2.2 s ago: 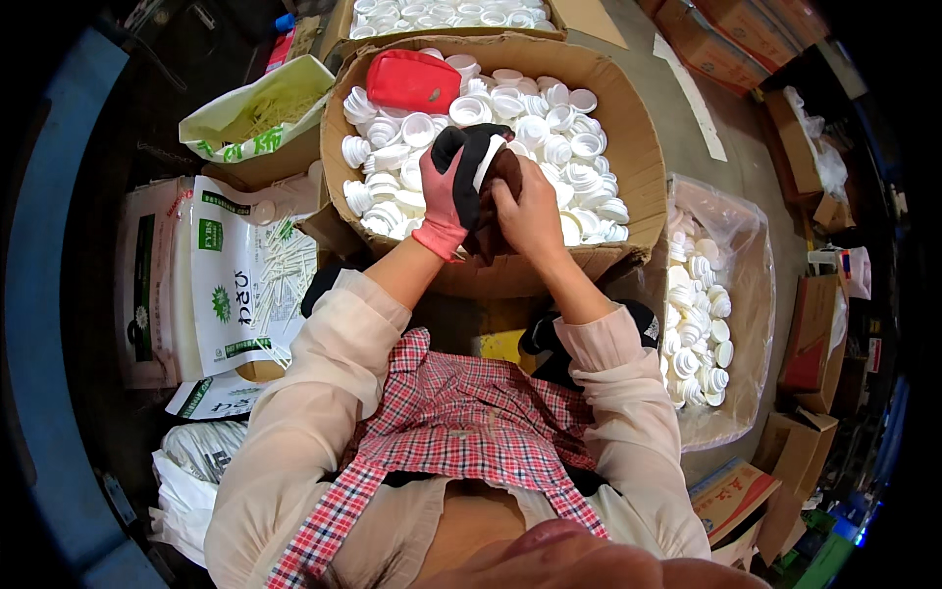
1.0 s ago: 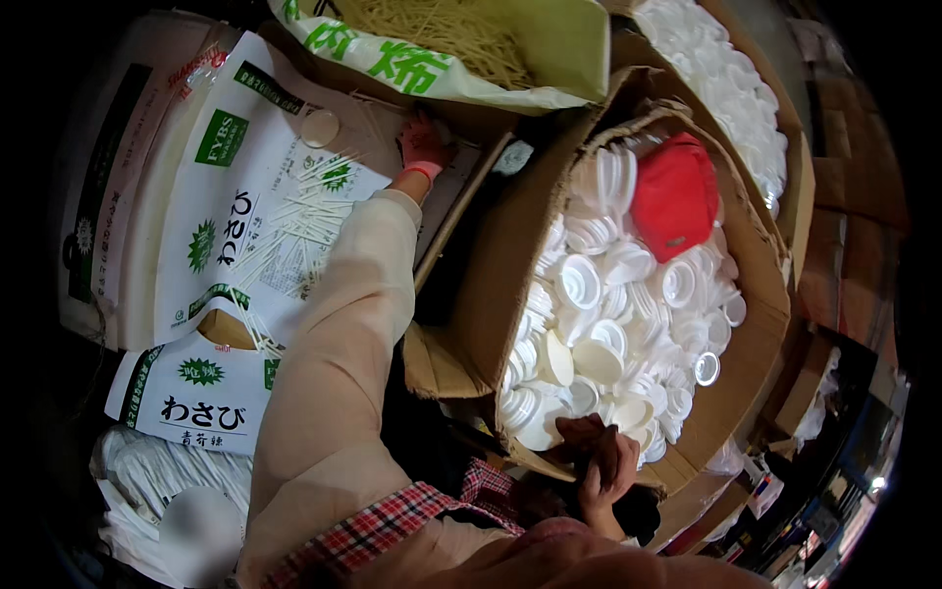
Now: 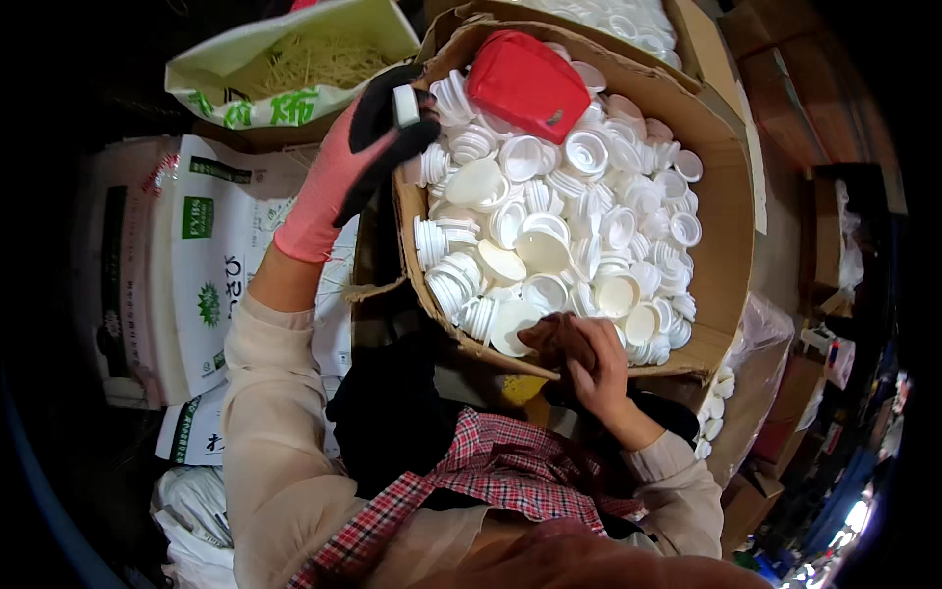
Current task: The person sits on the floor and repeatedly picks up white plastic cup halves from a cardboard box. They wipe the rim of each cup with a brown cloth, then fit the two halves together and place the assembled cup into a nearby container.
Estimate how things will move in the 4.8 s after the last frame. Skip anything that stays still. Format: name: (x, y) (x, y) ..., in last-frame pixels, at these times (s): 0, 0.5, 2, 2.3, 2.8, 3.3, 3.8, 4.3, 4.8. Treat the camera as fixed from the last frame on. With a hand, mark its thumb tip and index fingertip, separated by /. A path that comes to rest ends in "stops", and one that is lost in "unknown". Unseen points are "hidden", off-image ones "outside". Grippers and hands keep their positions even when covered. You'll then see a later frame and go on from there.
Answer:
brown cloth: (556, 340) (636, 318) (591, 327) (601, 336) (633, 314) (640, 337) (639, 336) (604, 222) (586, 212)
shallow white plastic lid: (406, 109) (705, 425) hidden hidden (748, 469) (732, 480) (746, 462) (762, 521) (699, 363)
left hand: (425, 138)/(426, 86) (644, 293)/(660, 275) (522, 173)/(488, 139) (494, 175)/(458, 134) (655, 287)/(661, 240) (621, 260)/(638, 285) (655, 306)/(660, 282) (546, 160)/(611, 155) (573, 160)/(663, 201)
right hand: (577, 356)/(577, 319) (627, 333)/(656, 314) (620, 329)/(621, 307) (626, 332)/(627, 305) (634, 325)/(665, 298) (624, 351)/(647, 343) (659, 304)/(670, 296) (641, 213)/(653, 175) (654, 250)/(666, 242)

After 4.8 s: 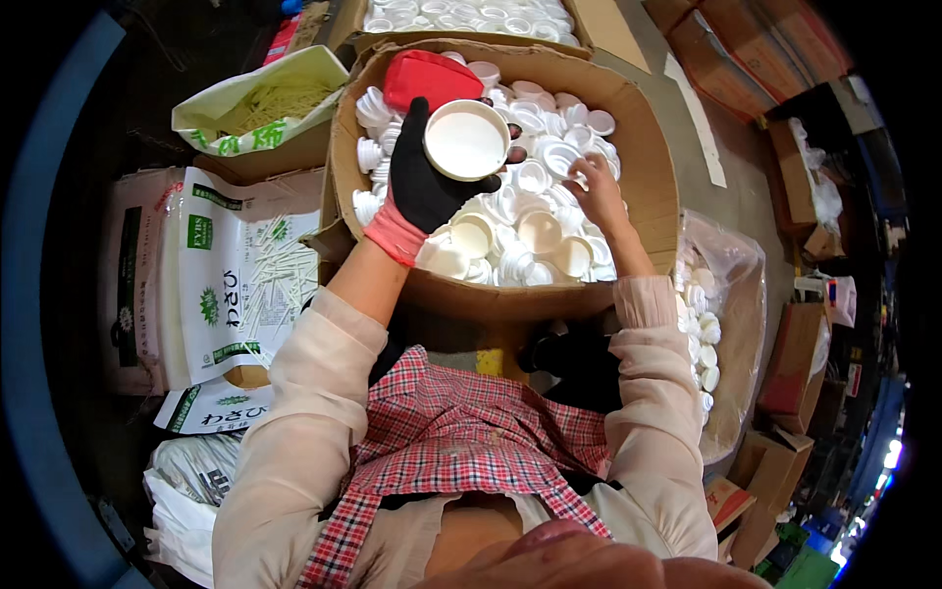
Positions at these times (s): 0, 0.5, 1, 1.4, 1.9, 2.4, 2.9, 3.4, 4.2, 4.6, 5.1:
brown cloth: (469, 153) (447, 147) stops
shallow white plastic lid: (467, 140) (528, 186) (553, 193) (556, 195) (563, 198) (714, 344) hidden hidden hidden hidden hidden
ribbed white plastic cup half: (577, 172) (587, 211) (575, 210) (570, 209) (568, 209) (711, 345) hidden hidden hidden hidden hidden
shallow white plastic lid: hidden hidden hidden hidden hidden (579, 255) (579, 255) (579, 255) (523, 172) (509, 165) (498, 185)
ribbed white plastic cup half: hidden hidden hidden hidden hidden hidden hidden hidden (607, 183) (612, 212) (612, 211)
left hand: (413, 99)/(497, 109) (550, 223)/(549, 163) (570, 227)/(575, 175) (574, 225)/(576, 167) (553, 207)/(571, 175) (535, 187)/(549, 176) (514, 185)/(528, 169) (536, 211)/(538, 204) (477, 150)/(511, 143) (475, 150)/(521, 133) (461, 140)/(529, 153)
right hand: (568, 187)/(576, 177) (575, 247)/(604, 184) (571, 243)/(597, 195) (567, 241)/(594, 194) (565, 241)/(583, 187) (698, 350)/(714, 340) (675, 327)/(695, 319) (593, 236)/(593, 230) (596, 202)/(605, 170) (627, 248)/(631, 180) (615, 252)/(634, 180)

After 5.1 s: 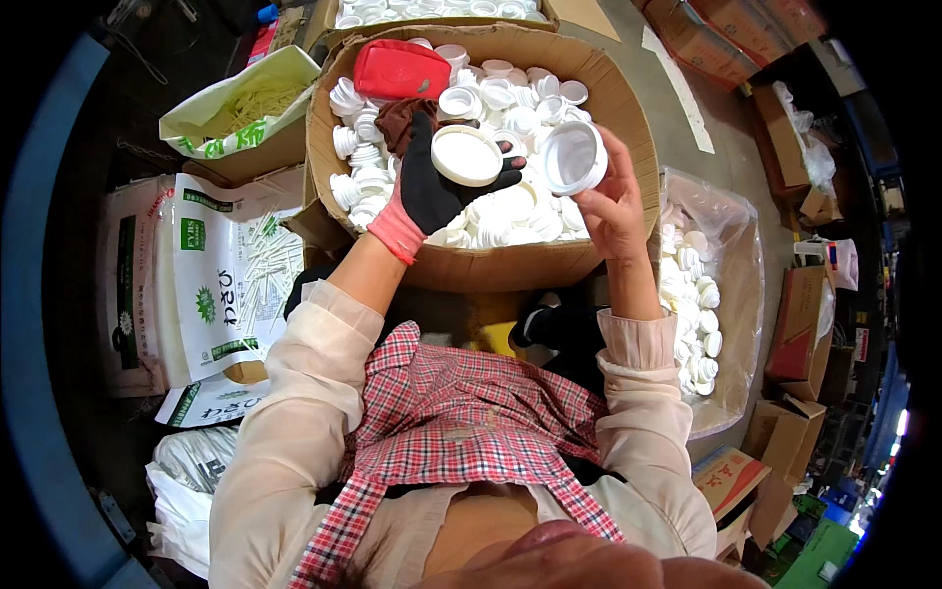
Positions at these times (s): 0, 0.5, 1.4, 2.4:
shallow white plastic lid: (467, 155) (481, 152) (497, 160) (506, 175)
ribbed white plastic cup half: (571, 158) (553, 162) (510, 174) (511, 185)
left hand: (420, 111)/(488, 117) (460, 129)/(503, 109) (498, 167)/(514, 124) (515, 194)/(513, 137)
right hand: (578, 196)/(591, 126) (538, 201)/(572, 132) (498, 210)/(531, 147) (563, 129)/(511, 147)

